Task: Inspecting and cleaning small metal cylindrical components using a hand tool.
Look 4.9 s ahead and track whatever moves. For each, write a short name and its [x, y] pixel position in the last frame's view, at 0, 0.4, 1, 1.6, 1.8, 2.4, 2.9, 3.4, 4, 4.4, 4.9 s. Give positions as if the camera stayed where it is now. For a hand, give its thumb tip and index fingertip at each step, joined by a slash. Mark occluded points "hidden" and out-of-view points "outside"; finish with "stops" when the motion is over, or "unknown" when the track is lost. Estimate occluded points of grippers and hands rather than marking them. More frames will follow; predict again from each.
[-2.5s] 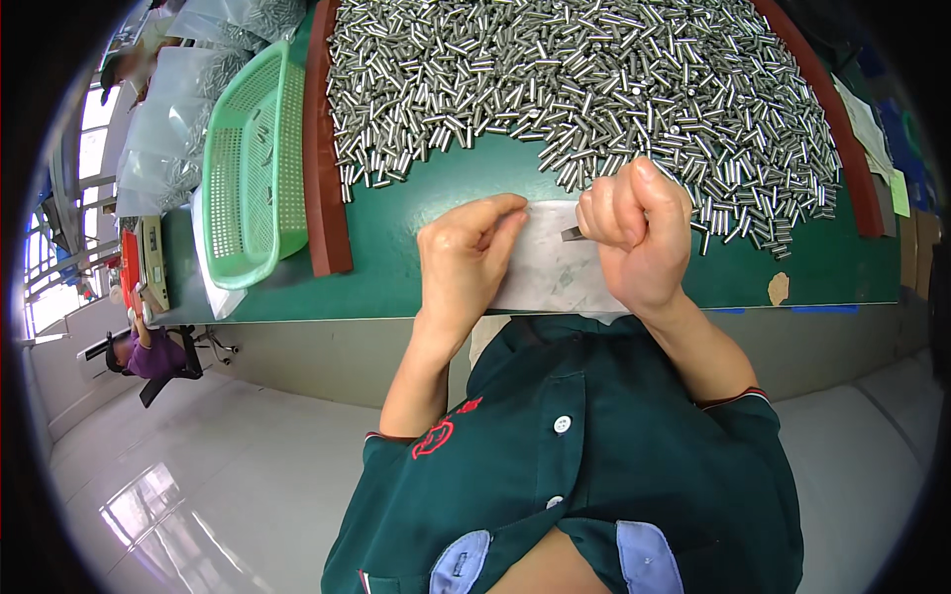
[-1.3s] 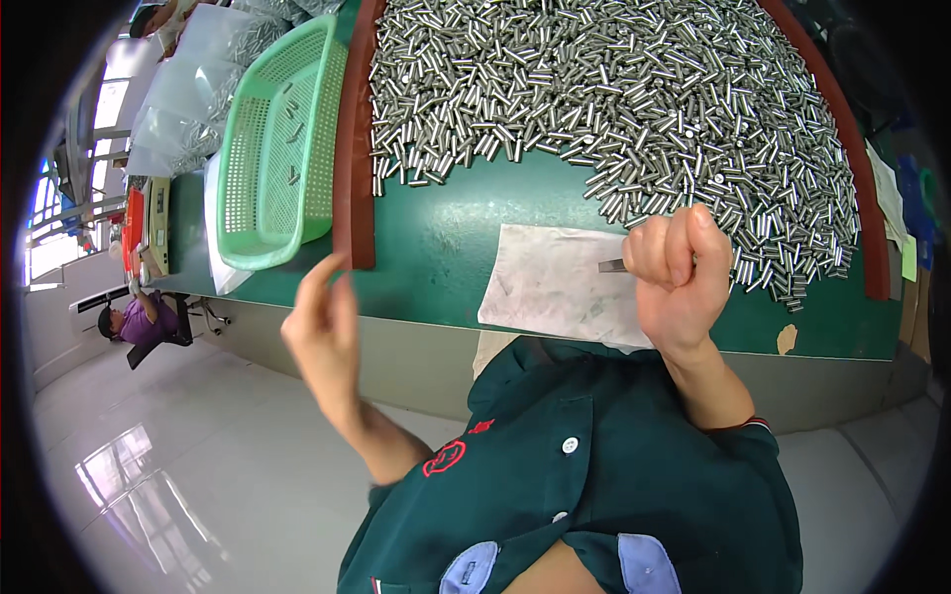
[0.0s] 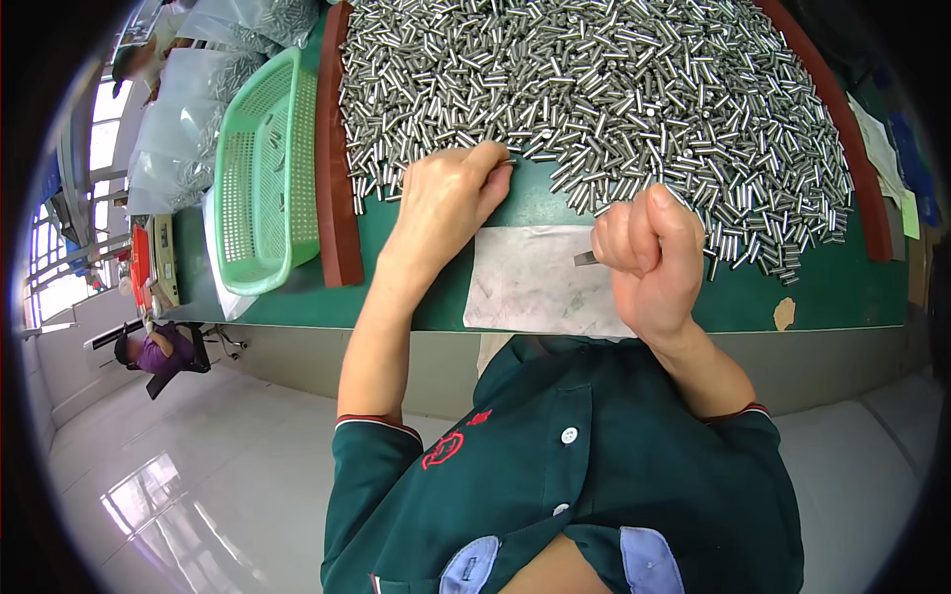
left hand: [503, 170]/[505, 158] [494, 177]/[495, 163] [469, 160]/[481, 166] [477, 164]/[509, 152] [466, 168]/[500, 156] [492, 152]/[490, 147] [479, 174]/[490, 172] [485, 177]/[498, 168] [498, 188]/[502, 176] [490, 187]/[495, 174] [487, 181]/[495, 173]

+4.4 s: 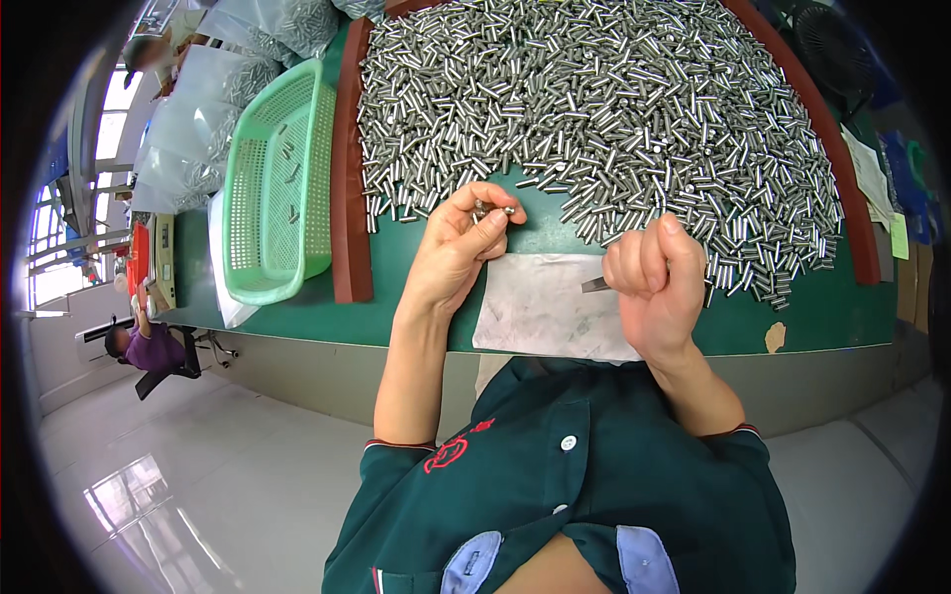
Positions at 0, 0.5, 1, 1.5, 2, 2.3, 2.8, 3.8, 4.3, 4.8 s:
small bunch of steel pins: [493, 211] [495, 208] [497, 204] [559, 276] [561, 278] [561, 278] [562, 278] [514, 260] hidden hidden
left hand: [503, 213]/[508, 202] [501, 208]/[508, 201] [491, 199]/[507, 194] [552, 283]/[546, 278] [554, 282]/[544, 280] [554, 281]/[544, 279] [553, 282]/[544, 283] [527, 263]/[533, 264] [479, 179]/[489, 196] [495, 166]/[487, 161]

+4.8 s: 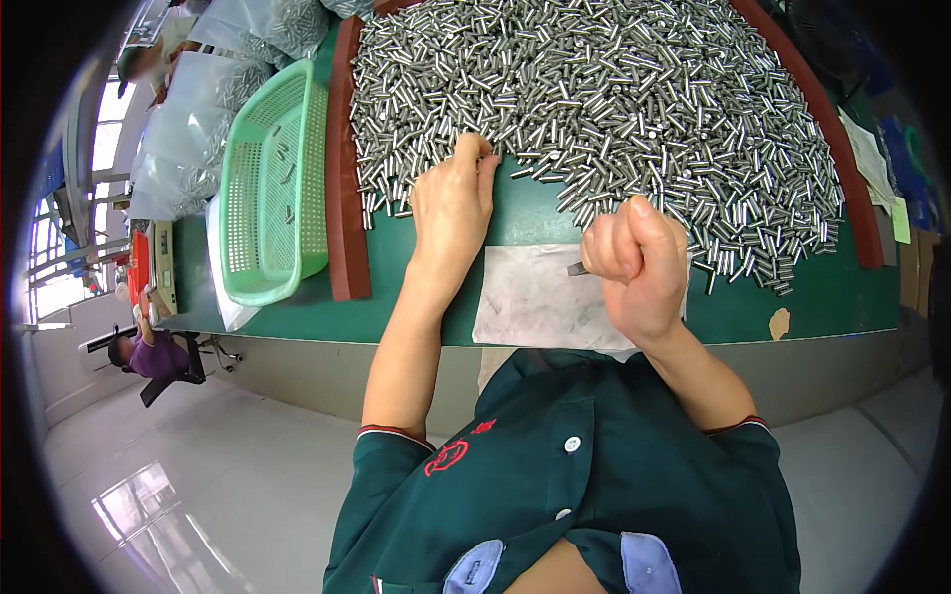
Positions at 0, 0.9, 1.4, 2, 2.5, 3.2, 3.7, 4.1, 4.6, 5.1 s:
small bunch of steel pins: hidden [482, 214] [483, 213] [489, 203] [487, 206] [551, 272] stops
left hand: [489, 158]/[481, 153] [500, 211]/[499, 194] [500, 210]/[501, 196] [490, 200]/[506, 189] [498, 204]/[506, 198] [548, 278]/[539, 272] stops

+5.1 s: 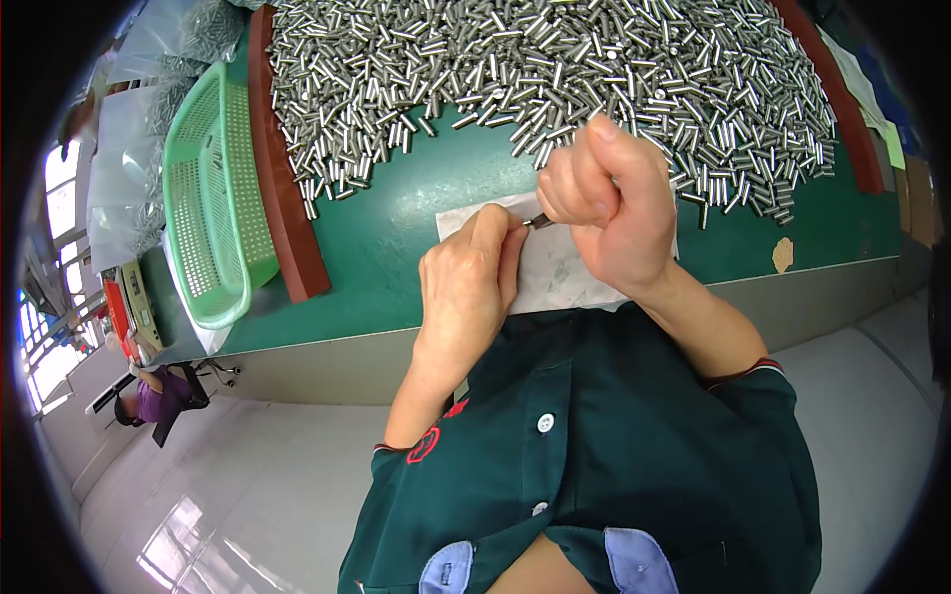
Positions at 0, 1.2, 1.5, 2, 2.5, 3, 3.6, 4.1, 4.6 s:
flat metal scraper blade: [541, 220] [547, 224] [550, 223] [551, 224] [545, 224] [549, 222] [547, 221] [550, 226] [547, 492]
small bunch of steel pins: [526, 223] [218, 169] stops
left hand: [518, 229]/[507, 233] [341, 191]/[332, 186] [439, 210]/[450, 190] [369, 280]/[361, 280] [343, 286]/[328, 272] [415, 147]/[407, 138] [413, 164]/[422, 142] [395, 161]/[417, 135] [355, 185]/[380, 163]
right hand: [604, 118]/[616, 207] [616, 121]/[630, 205] [620, 119]/[631, 202] [626, 124]/[638, 202] [619, 137]/[630, 214] [626, 132]/[634, 215] [624, 131]/[634, 211] [665, 225]/[666, 280] unknown

